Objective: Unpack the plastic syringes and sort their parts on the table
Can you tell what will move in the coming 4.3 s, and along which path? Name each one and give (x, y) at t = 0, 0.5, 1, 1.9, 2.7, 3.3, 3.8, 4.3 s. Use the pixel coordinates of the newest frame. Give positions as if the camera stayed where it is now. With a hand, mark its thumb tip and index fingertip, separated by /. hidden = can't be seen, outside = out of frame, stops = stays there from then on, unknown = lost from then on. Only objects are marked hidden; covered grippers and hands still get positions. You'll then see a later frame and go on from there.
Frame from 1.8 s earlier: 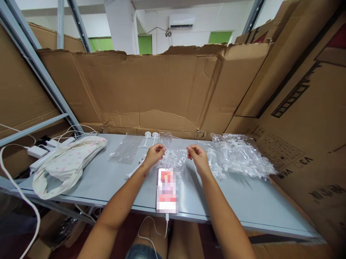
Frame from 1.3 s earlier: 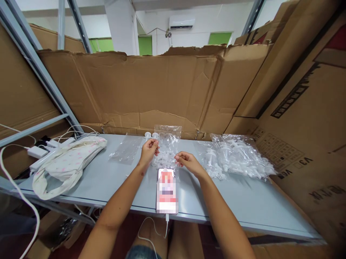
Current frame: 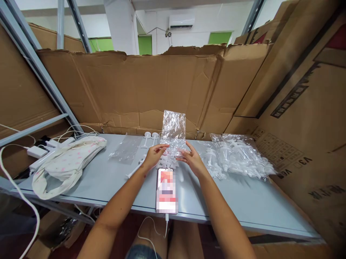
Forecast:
clear plastic bag: (174, 132) (172, 146) (173, 150) (128, 140) (128, 149) (124, 149) stops
clear syringe barrel: hidden hidden hidden (148, 156) (148, 156) (150, 153) (151, 139) (174, 156)
white syringe plunger: (132, 173) (132, 173) (132, 173) (132, 173) (132, 173) (127, 178) (126, 138) (177, 138)
left hand: (167, 148)/(170, 146) (165, 147)/(166, 139) (167, 149)/(170, 145) (116, 150)/(118, 141) (117, 152)/(121, 146) (151, 160)/(149, 150) (150, 147)/(162, 140) (173, 154)/(187, 155)
right hand: (183, 150)/(185, 141) (182, 152)/(185, 141) (180, 153)/(179, 142) (184, 154)/(183, 139) (182, 154)/(180, 142) (180, 153)/(178, 146) (183, 151)/(180, 142) (178, 160)/(174, 150)

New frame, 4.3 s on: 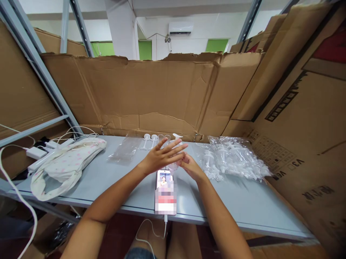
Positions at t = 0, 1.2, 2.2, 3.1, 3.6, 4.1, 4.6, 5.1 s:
clear syringe barrel: (173, 157) (179, 152) (177, 152) (178, 151) (178, 151) (178, 151) (181, 150) (181, 150)
white syringe plunger: (176, 139) (191, 147) (189, 147) (191, 147) (190, 148) (191, 148) (194, 147) (194, 148)
small white nozzle tip: hidden (167, 157) (165, 157) (165, 154) (166, 155) (164, 154) (164, 154) (160, 151)
left hand: (171, 155)/(186, 157) (166, 153)/(167, 164) (169, 157)/(169, 160) (167, 158)/(165, 152) (166, 154)/(165, 161) (163, 150)/(164, 158) (166, 155)/(165, 154) (159, 149)/(160, 155)
right hand: (177, 161)/(173, 152) (180, 155)/(180, 150) (178, 155)/(179, 151) (179, 153)/(180, 150) (179, 153)/(179, 151) (179, 154)/(180, 150) (182, 152)/(183, 150) (181, 153)/(184, 149)

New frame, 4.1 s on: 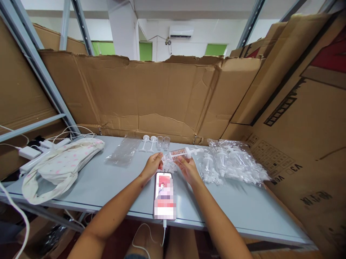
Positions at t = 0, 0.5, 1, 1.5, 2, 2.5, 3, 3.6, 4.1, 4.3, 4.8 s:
clear syringe barrel: (179, 154) (181, 153) (182, 153) (183, 152) (183, 153) (182, 156) (180, 162) (176, 161) (173, 163) (173, 162) (177, 160)
white syringe plunger: (192, 151) (195, 151) (195, 152) (197, 151) (196, 151) (184, 140) (174, 144) (172, 145) (163, 142) (156, 136) (152, 134)
left hand: (163, 153)/(163, 160) (166, 157)/(165, 156) (159, 151)/(160, 158) (145, 156)/(150, 155) (148, 162)/(155, 158) (164, 156)/(168, 147) (184, 152)/(182, 148) (173, 142)/(175, 140) (160, 125)/(159, 128) (153, 119)/(153, 121) (154, 135)/(155, 132)
right hand: (180, 156)/(180, 153) (182, 154)/(183, 152) (182, 156)/(184, 152) (183, 155)/(185, 151) (182, 155)/(184, 151) (182, 156)/(179, 152) (182, 157)/(175, 166) (178, 159)/(174, 161) (173, 162)/(169, 161) (172, 161)/(170, 161) (175, 158)/(174, 157)

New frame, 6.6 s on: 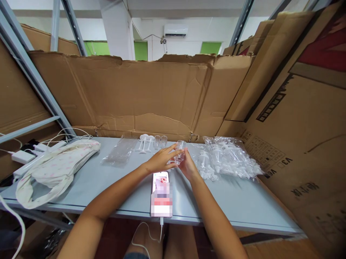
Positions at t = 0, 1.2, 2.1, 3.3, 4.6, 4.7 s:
clear syringe barrel: (181, 152) (170, 142) stops
clear plastic bag: (205, 163) (202, 152) (197, 155) (145, 133) (164, 144) (163, 144)
clear syringe with white plunger: hidden hidden hidden (159, 141) (178, 151) (178, 151)
bunch of white nozzle tips: (209, 175) hidden hidden (170, 142) (185, 146) (185, 145)
left hand: (177, 166)/(183, 150) (171, 148)/(172, 140) (180, 153)/(180, 149) (152, 137)/(145, 128) (137, 141)/(138, 143) (138, 142)/(138, 144)
right hand: (186, 146)/(174, 149) (192, 159)/(195, 156) (201, 161)/(202, 154) (169, 156)/(168, 147) (185, 149)/(187, 149) (186, 149)/(188, 148)

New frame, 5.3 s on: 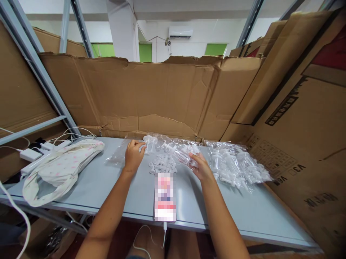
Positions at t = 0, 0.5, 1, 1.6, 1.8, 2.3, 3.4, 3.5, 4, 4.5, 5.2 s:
clear plastic bag: (169, 150) (170, 155) (172, 155) (172, 157) (172, 158) (169, 159) (170, 144) (172, 143) (178, 142) stops
clear syringe with white plunger: (181, 155) (177, 159) (175, 161) (174, 163) (174, 164) (173, 166) (136, 151) (134, 150) (136, 164) (142, 165) (146, 164)
bunch of white nozzle tips: (190, 149) (188, 152) (188, 152) (188, 153) (187, 154) (185, 154) (191, 162) (191, 162) (194, 159) stops
left hand: (145, 147)/(146, 144) (147, 151)/(148, 150) (149, 153)/(154, 152) (153, 159)/(159, 152) (155, 164)/(161, 155) (163, 168)/(169, 159) (129, 154)/(130, 146) (126, 156)/(127, 146) (131, 169)/(131, 160) (137, 170)/(141, 162) (144, 165)/(146, 155)
right hand: (190, 153)/(190, 150) (186, 157)/(185, 149) (186, 157)/(185, 150) (187, 158)/(184, 149) (186, 159)/(184, 151) (184, 159)/(181, 152) (194, 153)/(191, 147) (194, 152)/(192, 146) (196, 150)/(197, 146) stops

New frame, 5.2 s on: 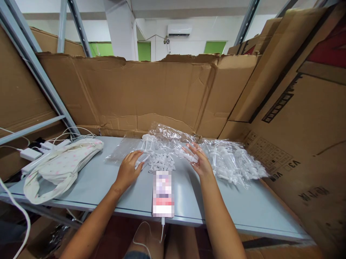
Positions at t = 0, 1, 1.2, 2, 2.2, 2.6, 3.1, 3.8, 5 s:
clear plastic bag: (174, 140) (170, 148) (170, 149) (171, 149) (175, 139) (176, 137) (176, 139) (186, 137) (185, 142)
clear syringe with white plunger: (143, 160) (139, 168) (139, 168) (139, 168) (139, 168) (139, 168) (139, 168) (139, 168) hidden
bunch of white nozzle tips: (190, 157) (188, 161) (187, 162) (181, 161) (190, 148) (191, 146) (192, 146) (176, 151) (172, 154)
left hand: (142, 162)/(144, 153) (148, 146)/(154, 142) (146, 149)/(154, 145) (149, 145)/(157, 142) (149, 141)/(157, 136) (157, 142)/(164, 137) (157, 144)/(164, 140) (160, 146)/(166, 144) (163, 157)/(170, 150)
right hand: (193, 148)/(194, 144) (190, 152)/(190, 145) (190, 153)/(189, 145) (189, 159)/(187, 142) (200, 151)/(191, 143) (197, 147)/(192, 141) (201, 145)/(200, 138) (178, 154)/(179, 143) (185, 149)/(184, 142)

